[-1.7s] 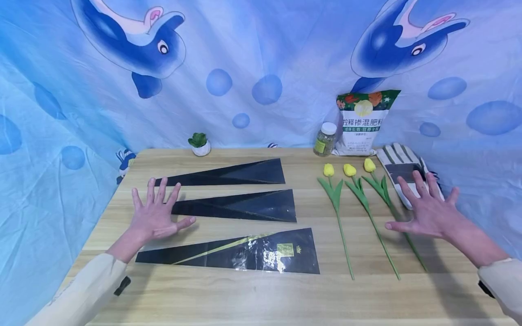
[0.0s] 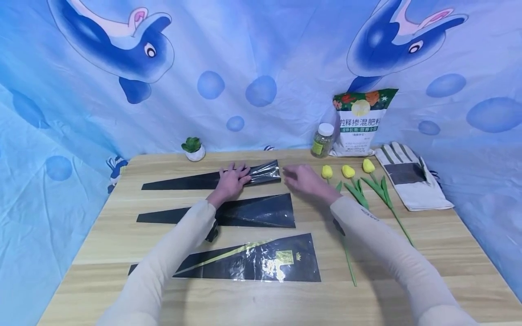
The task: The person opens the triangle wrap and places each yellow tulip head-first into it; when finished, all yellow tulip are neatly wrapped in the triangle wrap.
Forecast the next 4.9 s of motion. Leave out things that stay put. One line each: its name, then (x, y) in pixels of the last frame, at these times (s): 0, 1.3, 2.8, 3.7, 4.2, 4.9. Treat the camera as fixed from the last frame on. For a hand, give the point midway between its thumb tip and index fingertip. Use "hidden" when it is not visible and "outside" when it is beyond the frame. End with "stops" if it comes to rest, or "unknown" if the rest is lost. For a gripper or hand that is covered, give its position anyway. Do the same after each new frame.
yellow tulip with green stem: (337, 217) (337, 217) (333, 212) (349, 167) (343, 160) (311, 161)
right hand: (279, 174) (328, 182) (328, 200) (349, 155) (346, 148) (314, 155)

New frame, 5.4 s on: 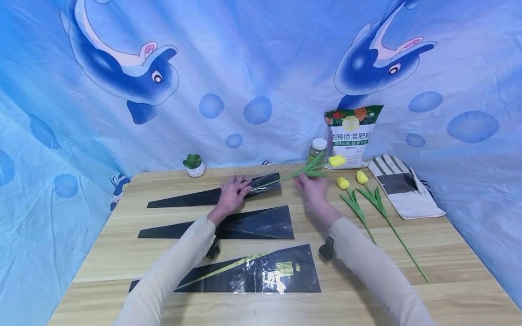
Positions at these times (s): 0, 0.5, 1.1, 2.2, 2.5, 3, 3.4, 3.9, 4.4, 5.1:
yellow tulip with green stem: (294, 177) (285, 180) (282, 180) (277, 182) (273, 183) (269, 184) (267, 185) stops
right hand: (297, 172) (286, 177) (286, 177) (289, 178) (286, 179) (284, 180) (283, 183) (284, 186) (286, 189) (310, 177)

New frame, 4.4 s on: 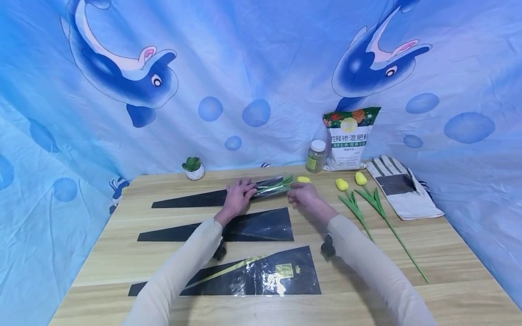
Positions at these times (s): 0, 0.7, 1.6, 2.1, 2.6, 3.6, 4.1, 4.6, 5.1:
yellow tulip with green stem: (265, 187) (265, 189) (264, 189) (256, 190) (248, 192) (240, 193) (237, 193) (235, 193) (233, 193)
right hand: (285, 191) (309, 179) (303, 181) (294, 182) (287, 183) (280, 181) (280, 179) (278, 179) (286, 181)

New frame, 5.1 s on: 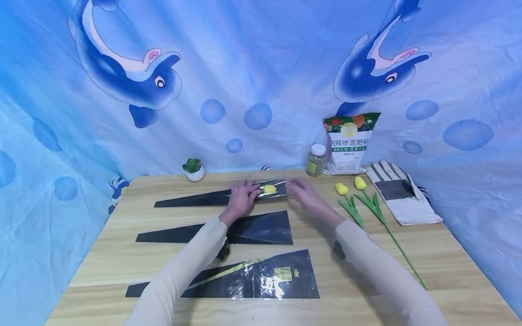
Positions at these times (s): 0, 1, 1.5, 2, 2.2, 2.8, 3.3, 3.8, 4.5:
left hand: (255, 189) (256, 222) (256, 226) (256, 224) (255, 222) (258, 223) (257, 221) stops
right hand: (286, 183) (298, 213) (298, 215) (298, 214) (295, 213) (287, 212) stops

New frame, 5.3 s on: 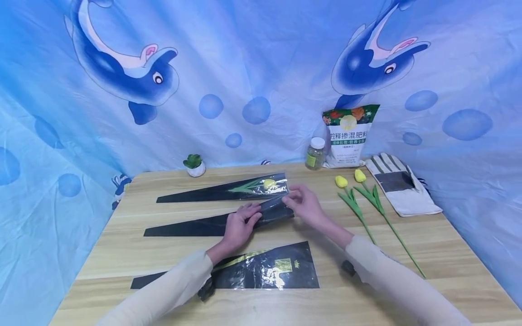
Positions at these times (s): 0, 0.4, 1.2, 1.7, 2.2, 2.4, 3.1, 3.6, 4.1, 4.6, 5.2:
yellow tulip with green stem: (361, 218) (361, 218) (361, 218) (361, 218) (361, 218) (361, 218) (361, 218) (360, 218) (359, 219) (357, 204) (359, 190)
right hand: (283, 194) (283, 193) (284, 193) (288, 192) (337, 184) (354, 190) (360, 206) (356, 210) (353, 208) (351, 193) (359, 174)

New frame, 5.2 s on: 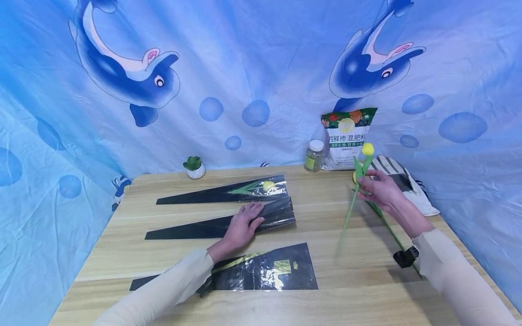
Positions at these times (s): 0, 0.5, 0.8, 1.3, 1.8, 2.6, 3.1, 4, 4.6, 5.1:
yellow tulip with green stem: (356, 191) (360, 180) (361, 173) (345, 179) (340, 180) (316, 192) (306, 197) (297, 200) (293, 202) (287, 206)
right hand: (357, 176) (366, 167) (369, 166) (354, 169) (347, 172) (321, 186) (311, 192) (311, 194) (312, 196) (303, 201)

